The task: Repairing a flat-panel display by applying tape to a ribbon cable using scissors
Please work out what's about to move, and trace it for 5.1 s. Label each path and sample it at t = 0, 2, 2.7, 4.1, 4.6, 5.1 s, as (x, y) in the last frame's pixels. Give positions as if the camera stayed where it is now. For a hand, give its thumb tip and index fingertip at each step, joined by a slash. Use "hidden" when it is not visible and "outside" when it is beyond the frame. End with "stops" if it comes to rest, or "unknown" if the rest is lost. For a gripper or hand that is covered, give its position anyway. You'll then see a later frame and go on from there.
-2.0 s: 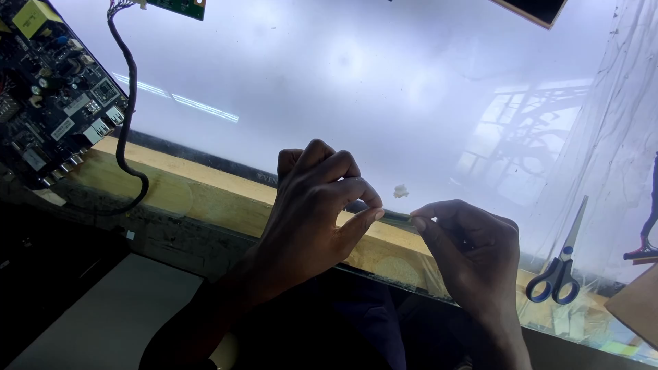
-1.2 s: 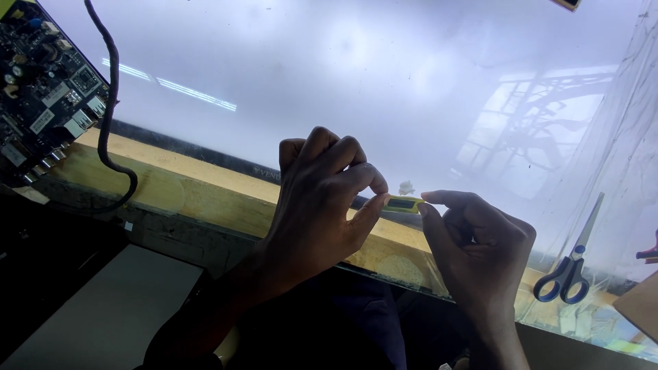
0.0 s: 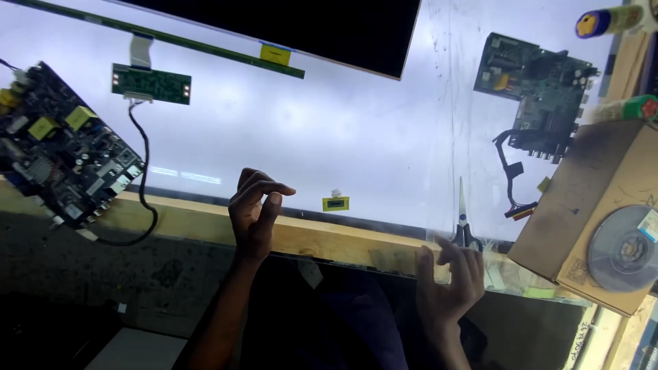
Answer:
blue-handled scissors: (463, 221) outside (231, 365) (564, 277) (569, 281) (591, 284)
clear plastic tape reel: (624, 249) (624, 249) (624, 249) (624, 249) (624, 249) (611, 255)
left hand: (278, 193)/(293, 196) outside outside/(228, 369) (300, 364)/(310, 346) outside/(380, 363) (602, 285)/(641, 249)
right hand: (427, 243)/(430, 234) outside outside (616, 327)/(610, 325) (619, 323)/(622, 326) (636, 317)/outside

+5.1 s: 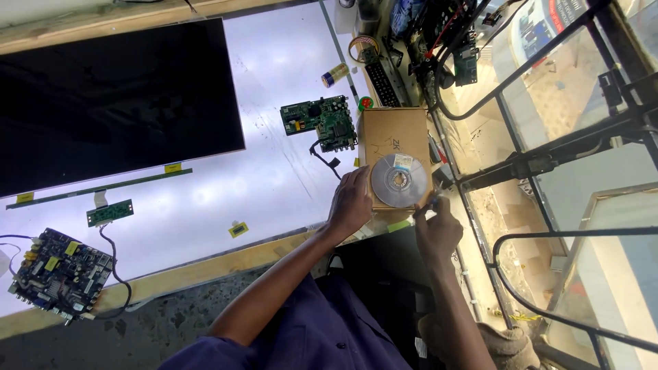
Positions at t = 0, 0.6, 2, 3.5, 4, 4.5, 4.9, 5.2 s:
blue-handled scissors: (429, 205) (453, 218) (347, 235) (343, 281) (340, 277) (330, 274) stops
clear plastic tape reel: (399, 180) (383, 184) (303, 250) stops
left hand: (366, 195)/(368, 168) (356, 192)/(341, 171) (290, 268)/(295, 271) (290, 270)/(295, 272) (291, 271)/(296, 272) (292, 271)/(297, 272) (294, 269)/(300, 272) (288, 269)/(294, 270)
right hand: (416, 204)/(432, 205) (416, 212)/(427, 212) (336, 242)/(340, 228) (355, 299)/(351, 267) (353, 294)/(348, 263) (344, 291)/(336, 259) stops

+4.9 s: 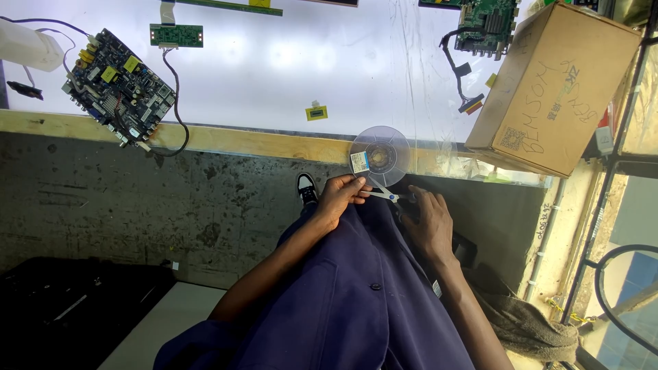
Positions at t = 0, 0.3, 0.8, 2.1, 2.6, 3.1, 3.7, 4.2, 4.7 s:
blue-handled scissors: (397, 198) (396, 198) (395, 198) (405, 209) (402, 214) (379, 209) (368, 194) (364, 180) (359, 167)
left hand: (364, 178)/(367, 183) (358, 175)/(361, 178) (362, 175)/(363, 178) (370, 181)/(369, 181) (372, 183)/(372, 183) (353, 179)/(355, 179) (339, 169)/(342, 170) (333, 159)/(336, 159) (332, 155)/(335, 155)
right hand: (404, 220)/(411, 186) (404, 220)/(411, 186) (403, 220)/(410, 185) (411, 231)/(421, 197) (399, 236)/(411, 203) (376, 230)/(376, 207) (366, 215)/(359, 196) (362, 199)/(350, 184) (359, 185)/(345, 173)

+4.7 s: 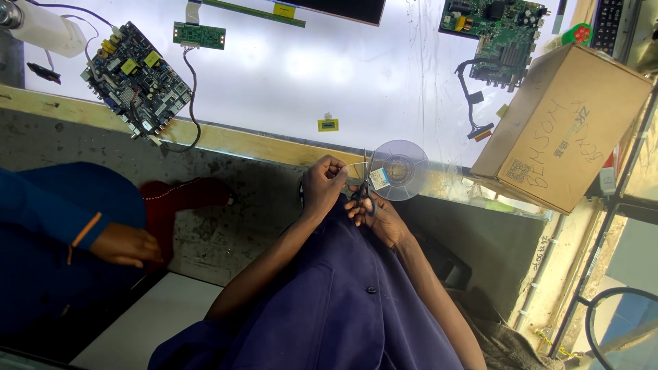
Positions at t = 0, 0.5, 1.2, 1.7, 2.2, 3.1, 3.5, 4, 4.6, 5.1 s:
blue-handled scissors: (366, 183) (368, 176) (368, 173) (370, 172) (369, 172) (368, 171) (367, 172) (367, 193) (444, 163) (457, 159)
thin strip of tape: hidden hidden hidden hidden hidden hidden hidden (347, 153) (343, 158) (337, 164)
left hand: (340, 168)/(344, 169) (345, 165)/(347, 165) (347, 163)/(350, 164) (344, 163)/(347, 163) (345, 163)/(348, 164) (345, 164)/(348, 164) (344, 164)/(347, 164) (336, 158)/(338, 159) (329, 164)/(332, 167) (322, 175)/(324, 177)
right hand: (364, 201)/(351, 187) (369, 192)/(349, 183) (367, 190)/(355, 193) (368, 185)/(361, 194) (373, 186)/(360, 191) (373, 184)/(349, 181) (372, 184)/(349, 182) (369, 214)/(352, 201) (439, 185)/(461, 172) (447, 177)/(452, 177)

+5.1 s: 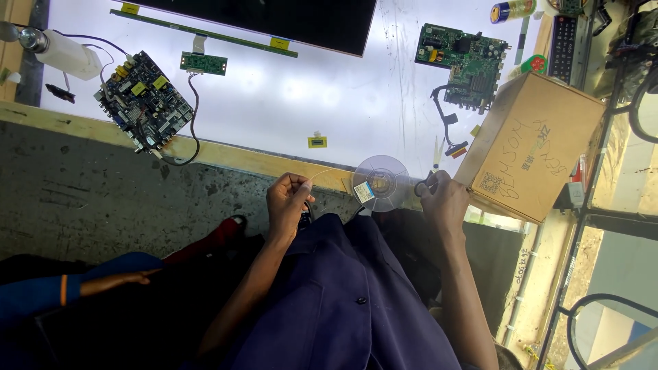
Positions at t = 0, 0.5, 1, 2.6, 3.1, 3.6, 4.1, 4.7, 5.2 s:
clear plastic tape reel: (380, 183) (377, 181) (424, 263) hidden hidden (530, 183) stops
thin strip of tape: (322, 173) (314, 178) (310, 176) hidden hidden (292, 242) (346, 253) (351, 272) (368, 276)
right hand: (426, 189)/(430, 188) (364, 212)/(390, 156) (378, 297)/(507, 256) unknown

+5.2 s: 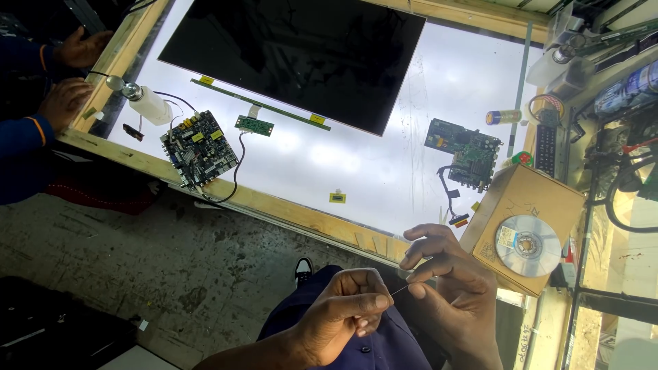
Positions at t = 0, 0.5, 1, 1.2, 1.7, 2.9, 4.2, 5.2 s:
thin strip of tape: (399, 290) (395, 289) (388, 274) (388, 274) (388, 272) (381, 269) (329, 189) (332, 192)
left hand: (387, 301)/(384, 303) (376, 290)/(372, 295) (368, 275)/(365, 282) (369, 274)/(366, 280) (369, 272)/(366, 278) (363, 270)/(361, 271) (312, 180)/(313, 184) (312, 181)/(316, 183)
right hand: (409, 283)/(410, 287) (448, 264)/(445, 265) (411, 272)/(403, 273) (410, 272)/(402, 272) (408, 267)/(401, 270) (399, 269)/(398, 269) (343, 197)/(345, 199) (347, 205)/(347, 202)

